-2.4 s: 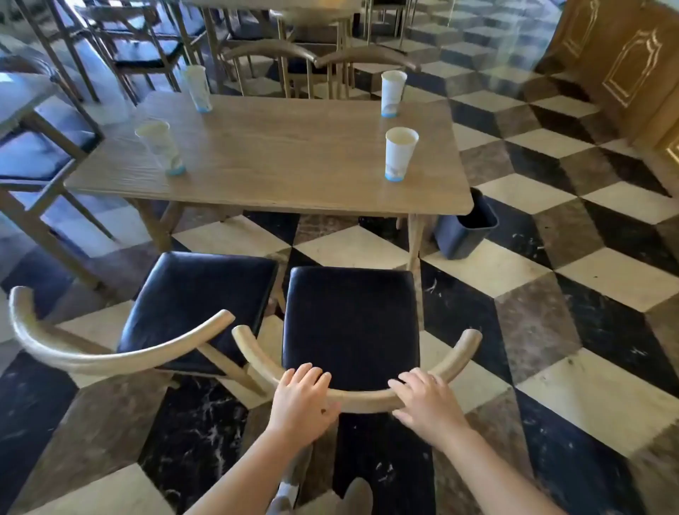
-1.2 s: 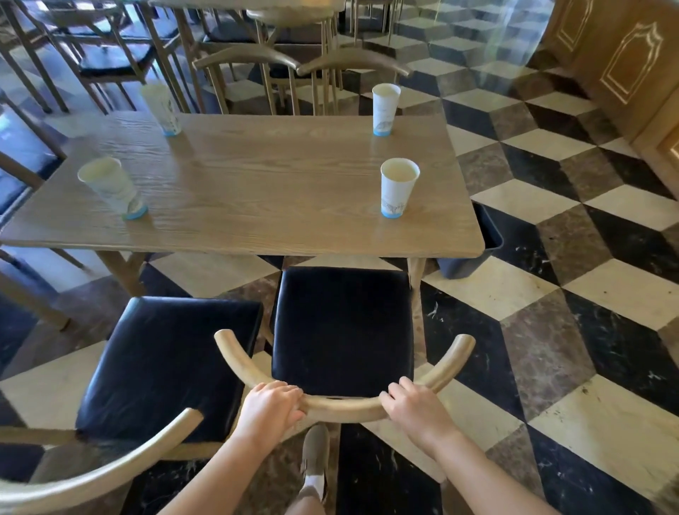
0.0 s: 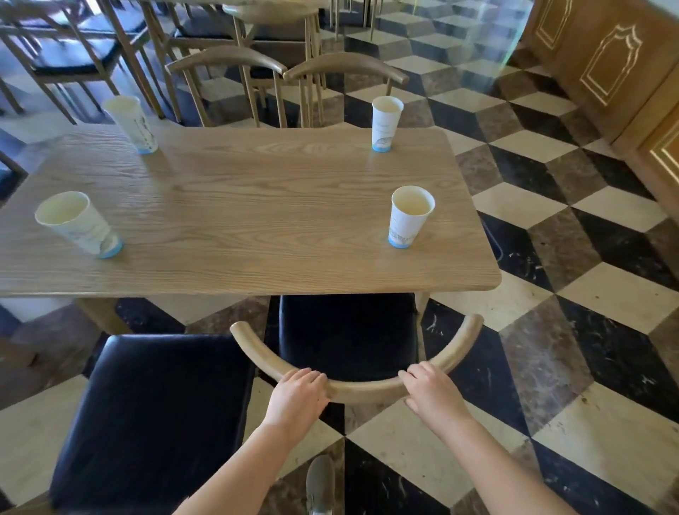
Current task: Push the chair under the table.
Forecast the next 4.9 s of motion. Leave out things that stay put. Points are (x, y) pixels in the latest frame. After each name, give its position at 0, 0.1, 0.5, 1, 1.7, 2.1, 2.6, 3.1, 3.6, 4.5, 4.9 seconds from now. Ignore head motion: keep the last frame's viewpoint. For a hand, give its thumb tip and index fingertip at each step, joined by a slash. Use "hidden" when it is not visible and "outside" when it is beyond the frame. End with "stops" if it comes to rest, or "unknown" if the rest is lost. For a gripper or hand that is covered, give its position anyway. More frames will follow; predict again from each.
wooden chair with black seat: (348, 345) (349, 344) (348, 330) stops
wooden chair with black seat: (154, 425) (154, 425) (154, 425) (154, 425) (154, 425) (154, 427) (161, 426) (172, 400) (179, 351) (189, 342) (191, 332)
left hand: (329, 409)/(329, 382) (330, 409)/(328, 368) outside outside outside outside outside outside outside (20, 401)/(31, 386) outside
right hand: (409, 394)/(399, 370) (395, 400)/(390, 364) outside/(360, 493) outside outside outside outside outside (69, 475)/(77, 450) (88, 403)/(101, 384) (25, 413)/(37, 395)

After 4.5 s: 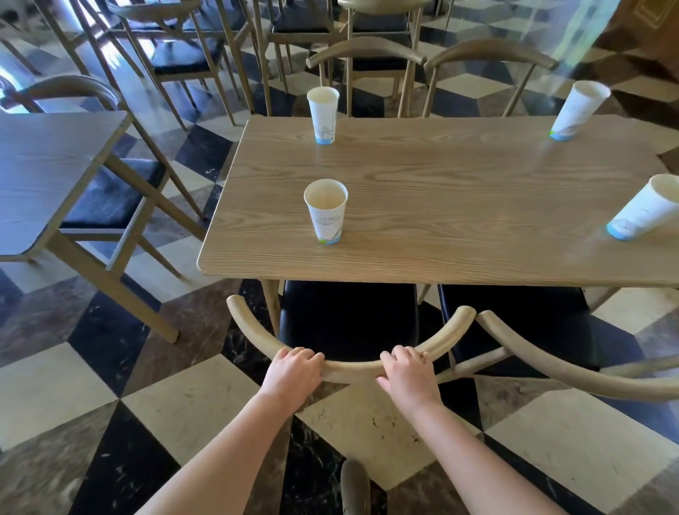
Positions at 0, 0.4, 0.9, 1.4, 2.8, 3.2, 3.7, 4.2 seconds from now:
wooden chair with black seat: (348, 329) (350, 322) (365, 132) stops
left hand: (319, 376)/(320, 362) (304, 373)/(303, 360) (153, 368)/(156, 373) (24, 318)/(33, 324) (138, 70)/(140, 69) (183, 34)/(182, 34) outside outside
right hand: (379, 382)/(386, 365) (340, 387)/(347, 371) (189, 363)/(203, 359) (83, 332)/(88, 319) (156, 66)/(168, 70) (200, 29)/(209, 33) (241, 2)/(249, 6) outside

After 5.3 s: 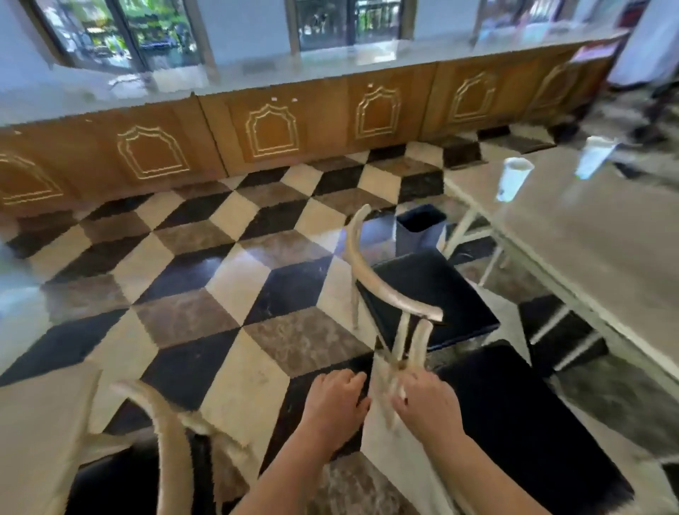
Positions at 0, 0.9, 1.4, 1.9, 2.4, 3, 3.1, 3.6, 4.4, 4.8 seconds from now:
wooden chair with black seat: (520, 430) (494, 436) (493, 435) (510, 431) (560, 420) (594, 419) (594, 420) (605, 417) (595, 407) (595, 407)
wooden chair with black seat: (424, 297) (424, 297) (424, 297) (424, 297) (424, 297) (424, 297) (424, 297) (424, 297) (418, 278) (414, 282)
left hand: (372, 388)/(369, 368) (425, 448)/(452, 432) (406, 438)/(430, 429) (435, 441)/(456, 432) (510, 415)/(528, 410) (597, 404)/(611, 399) (595, 404)/(611, 399) (602, 404)/(625, 388) (387, 259)/(392, 257) (368, 250)/(379, 245)
right hand: (399, 409)/(404, 396) outside/(466, 508) (445, 511)/(467, 511) (480, 506)/(502, 508) (558, 479)/(577, 486) (644, 467)/(665, 472) (647, 465)/(668, 470) (640, 442)/(665, 434) (410, 279)/(414, 276) (385, 270)/(393, 267)

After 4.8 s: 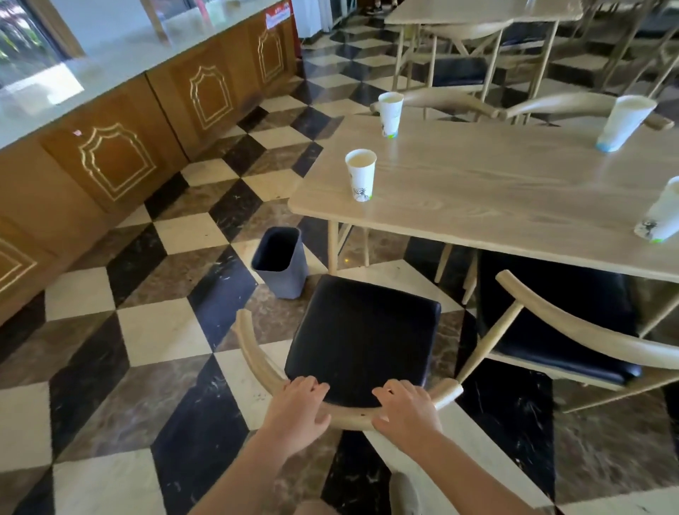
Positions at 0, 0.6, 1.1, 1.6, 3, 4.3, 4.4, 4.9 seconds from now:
wooden chair with black seat: (363, 345) (363, 351) (372, 340) (381, 314) (389, 288) (389, 272) stops
left hand: (331, 402)/(330, 375) (278, 420)/(291, 396) (293, 396)/(305, 372) (323, 339)/(335, 323) (368, 273)/(375, 255) (664, 504)/(660, 476) outside outside
right hand: (375, 406)/(372, 386) (350, 418)/(360, 407) (360, 430)/(372, 406) (394, 334)/(399, 323) (408, 279)/(414, 266) outside outside outside

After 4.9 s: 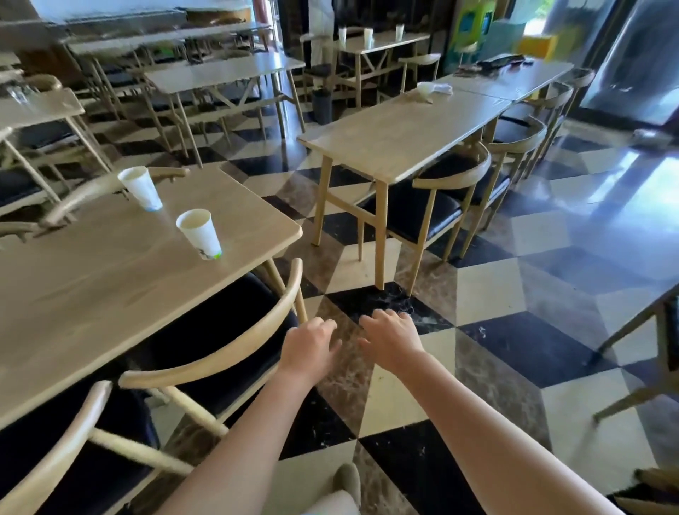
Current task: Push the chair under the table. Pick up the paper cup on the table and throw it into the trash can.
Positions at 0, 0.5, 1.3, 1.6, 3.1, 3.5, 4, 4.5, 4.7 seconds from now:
white paper cup: (141, 188) (141, 188) (141, 188) (141, 188) (141, 188) (141, 188) (147, 184) (155, 152) (160, 135)
white paper cup: (199, 234) (199, 234) (199, 234) (199, 234) (199, 234) (199, 234) (197, 222) (153, 162) (156, 143)
left hand: (342, 334)/(335, 326) (345, 246)/(339, 243) (339, 185)/(328, 180) (316, 158)/(306, 151) (186, 168)/(179, 182) (212, 207)/(198, 210) (217, 207)/(205, 201) (165, 155)/(163, 149) (166, 138)/(161, 131)
right hand: (357, 335)/(363, 324) (354, 245)/(357, 239) (348, 181)/(342, 176) (326, 150)/(321, 145) (173, 158)/(162, 156) (163, 168)/(153, 170) (171, 163)/(162, 161) (165, 135)/(165, 132) (168, 121)/(166, 119)

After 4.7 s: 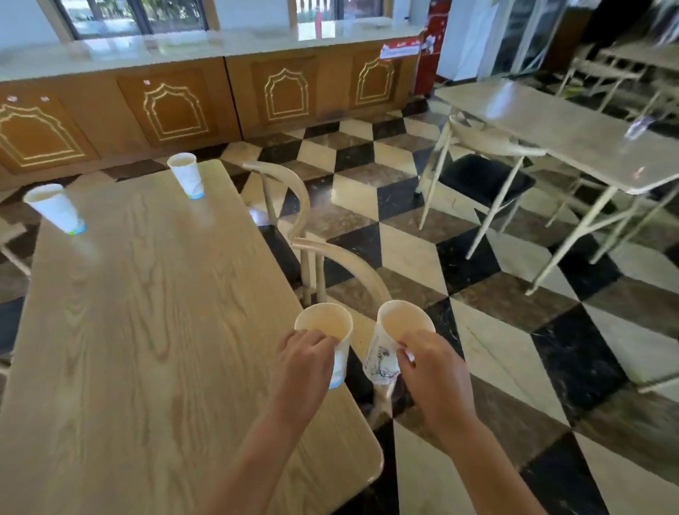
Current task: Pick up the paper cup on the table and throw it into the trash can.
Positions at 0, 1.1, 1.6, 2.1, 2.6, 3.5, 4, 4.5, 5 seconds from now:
white paper cup: (396, 340) (496, 210) (445, 168) (389, 132) (332, 108) (241, 105) (177, 118) (137, 159) (145, 209)
white paper cup: (327, 342) (465, 202) (423, 166) (379, 126) (321, 103) (240, 102) (169, 120) (133, 161) (138, 213)
left hand: (318, 363)/(331, 350) (468, 218)/(473, 204) (429, 185)/(433, 170) (385, 137)/(387, 129) (325, 111)/(328, 105) (255, 112)/(249, 103) (176, 125)/(171, 123) (141, 163)/(136, 163) (146, 214)/(143, 215)
right hand: (397, 357)/(400, 352) (506, 221)/(514, 215) (456, 175)/(461, 167) (403, 137)/(402, 129) (345, 111)/(342, 104) (249, 104)/(251, 101) (188, 118)/(186, 110) (149, 158)/(147, 153) (154, 208)/(151, 207)

